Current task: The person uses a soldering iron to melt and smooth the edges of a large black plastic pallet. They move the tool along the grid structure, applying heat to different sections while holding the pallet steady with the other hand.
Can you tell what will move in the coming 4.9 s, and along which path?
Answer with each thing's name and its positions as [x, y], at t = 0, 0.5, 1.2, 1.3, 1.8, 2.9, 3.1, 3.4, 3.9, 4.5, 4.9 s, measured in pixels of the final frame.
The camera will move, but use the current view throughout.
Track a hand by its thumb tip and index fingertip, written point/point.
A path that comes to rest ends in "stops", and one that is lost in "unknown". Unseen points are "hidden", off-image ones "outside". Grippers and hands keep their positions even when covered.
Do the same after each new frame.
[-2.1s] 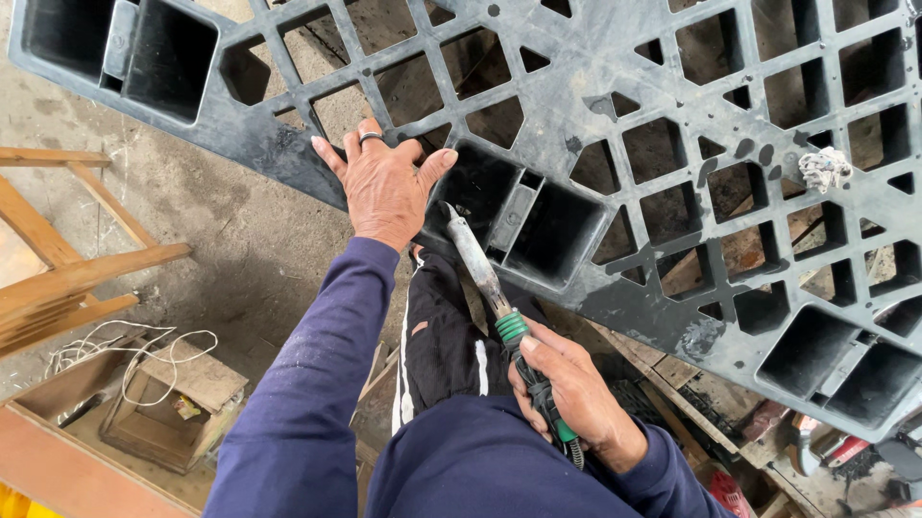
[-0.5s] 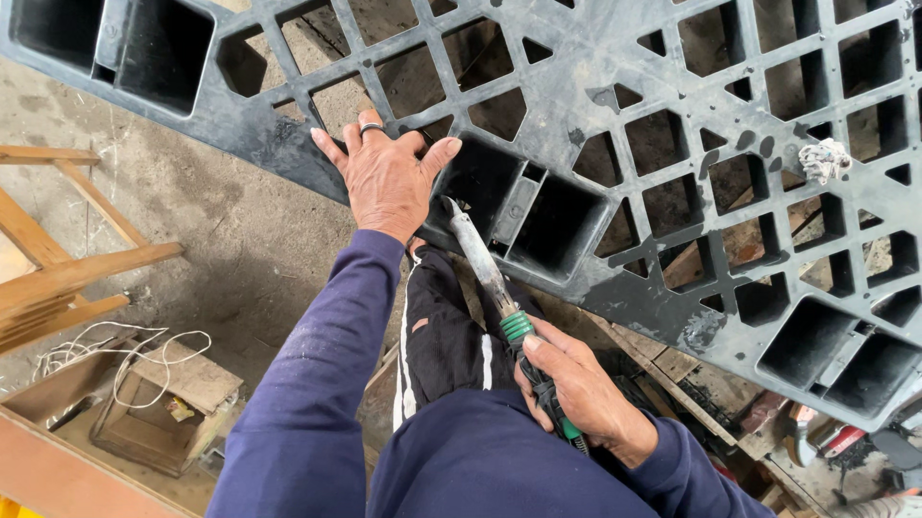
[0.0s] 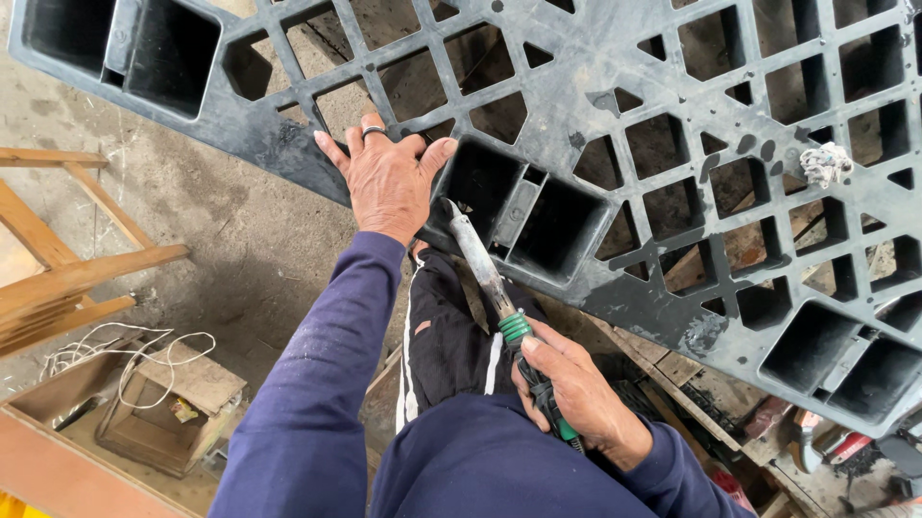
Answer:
soldering iron with green and black handle: [506, 312] [508, 318] [506, 313] [506, 315] [504, 316] [505, 319] [501, 319] [499, 317] [484, 318] stops
left hand: [452, 143]/[425, 156] [445, 140]/[423, 152] [438, 144]/[420, 148] [433, 151]/[422, 141] [436, 150]/[424, 137] [434, 148]/[422, 138] [431, 146]/[420, 138] [431, 148]/[421, 137] [434, 138]/[424, 125] stops
right hand: [531, 339]/[501, 319] [534, 349]/[506, 322] [532, 345]/[505, 316] [533, 345]/[505, 318] [529, 346]/[502, 319] [531, 347]/[500, 326] [527, 345]/[495, 324] [523, 348]/[495, 326] [502, 351]/[481, 325] [503, 361]/[482, 334] [503, 359]/[482, 331]

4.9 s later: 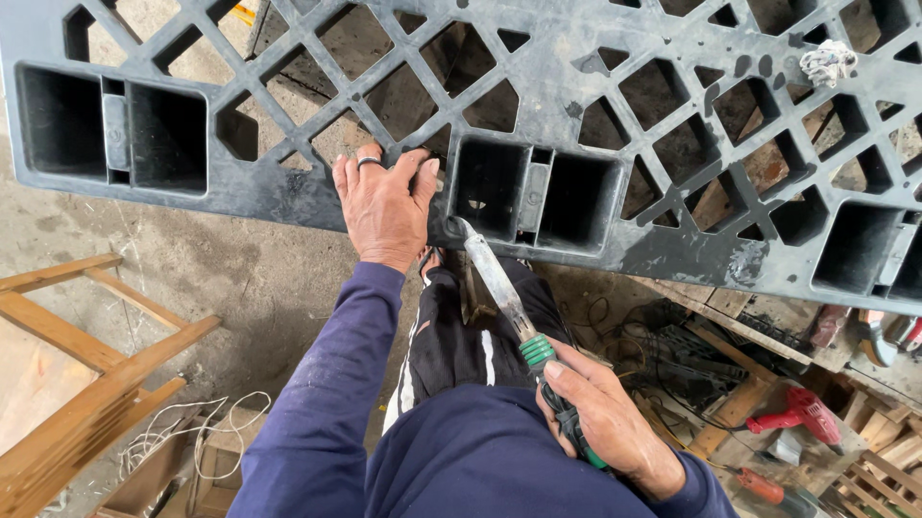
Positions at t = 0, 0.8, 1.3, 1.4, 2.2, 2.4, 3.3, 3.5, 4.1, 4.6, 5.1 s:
right hand: [555, 364]/[525, 339] [541, 367]/[515, 341] [548, 373]/[523, 347] [547, 374]/[523, 348] [537, 372]/[517, 343] [531, 375]/[513, 345] [532, 389]/[534, 346] [531, 386]/[534, 341] [528, 382]/[537, 329] [526, 379]/[537, 323] [540, 385]/[545, 336]

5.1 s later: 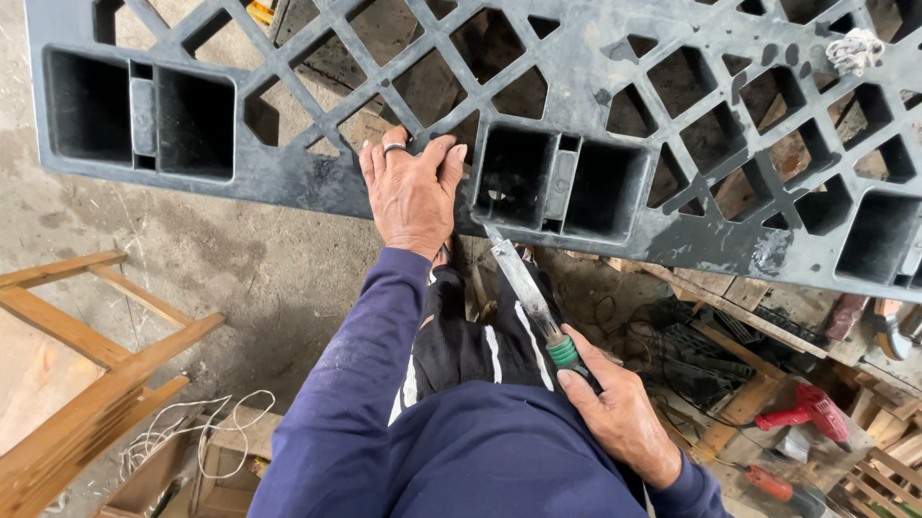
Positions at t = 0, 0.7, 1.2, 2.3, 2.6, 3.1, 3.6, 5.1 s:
soldering iron with green and black handle: [553, 335] [557, 327] [565, 322] [567, 311] [580, 317] [580, 319] [584, 318] [619, 301]
left hand: [462, 148]/[447, 139] [458, 156]/[442, 143] [452, 204]/[442, 145] [452, 216]/[440, 147] [451, 216]/[439, 147] [453, 215]/[438, 146] [453, 216]/[439, 146] [426, 248]/[442, 242]
right hand: [565, 376]/[567, 328] [573, 371]/[571, 316] [583, 361]/[584, 304] [582, 344]/[585, 306] [600, 350]/[597, 322] [601, 352]/[599, 320] [602, 349]/[602, 319] [642, 328]/[635, 298]

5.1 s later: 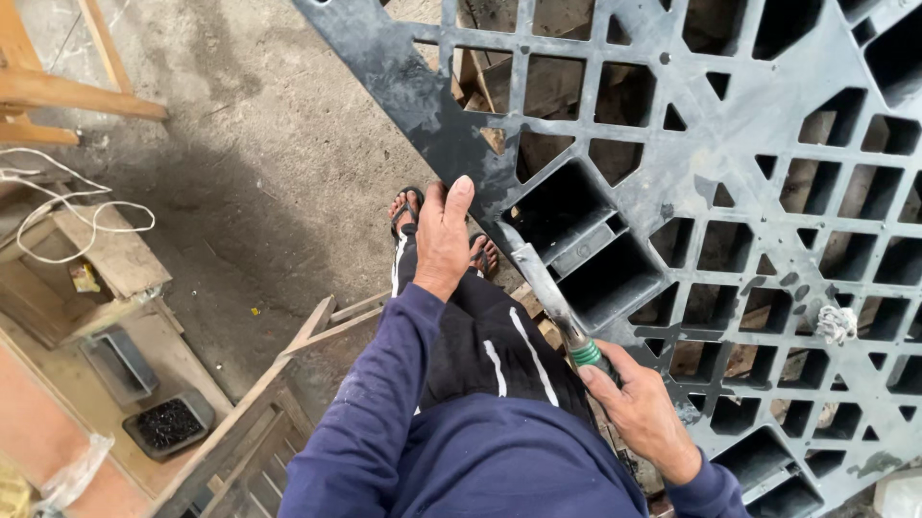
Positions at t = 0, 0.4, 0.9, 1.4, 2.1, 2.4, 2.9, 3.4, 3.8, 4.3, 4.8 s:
soldering iron with green and black handle: [575, 340] [583, 341] [580, 343] [599, 337] [605, 319] [613, 310] [596, 326] stops
left hand: [462, 183]/[466, 193] [463, 181]/[461, 192] [464, 184]/[467, 197] [464, 188]/[468, 204] [456, 204]/[472, 208] [498, 242]/[481, 230] [479, 235]/[485, 229] [475, 219]/[470, 222] [416, 134]/[422, 129] [426, 133]/[438, 139] [425, 134]/[438, 141]
right hand: [583, 370]/[585, 346] [593, 373]/[594, 348] [592, 373]/[590, 352] [606, 367]/[607, 335] [623, 347]/[612, 326] [626, 343]/[614, 328] [608, 356]/[602, 332] [611, 352]/[604, 328] [604, 354]/[599, 330] [607, 351]/[601, 328] [602, 350]/[604, 317]

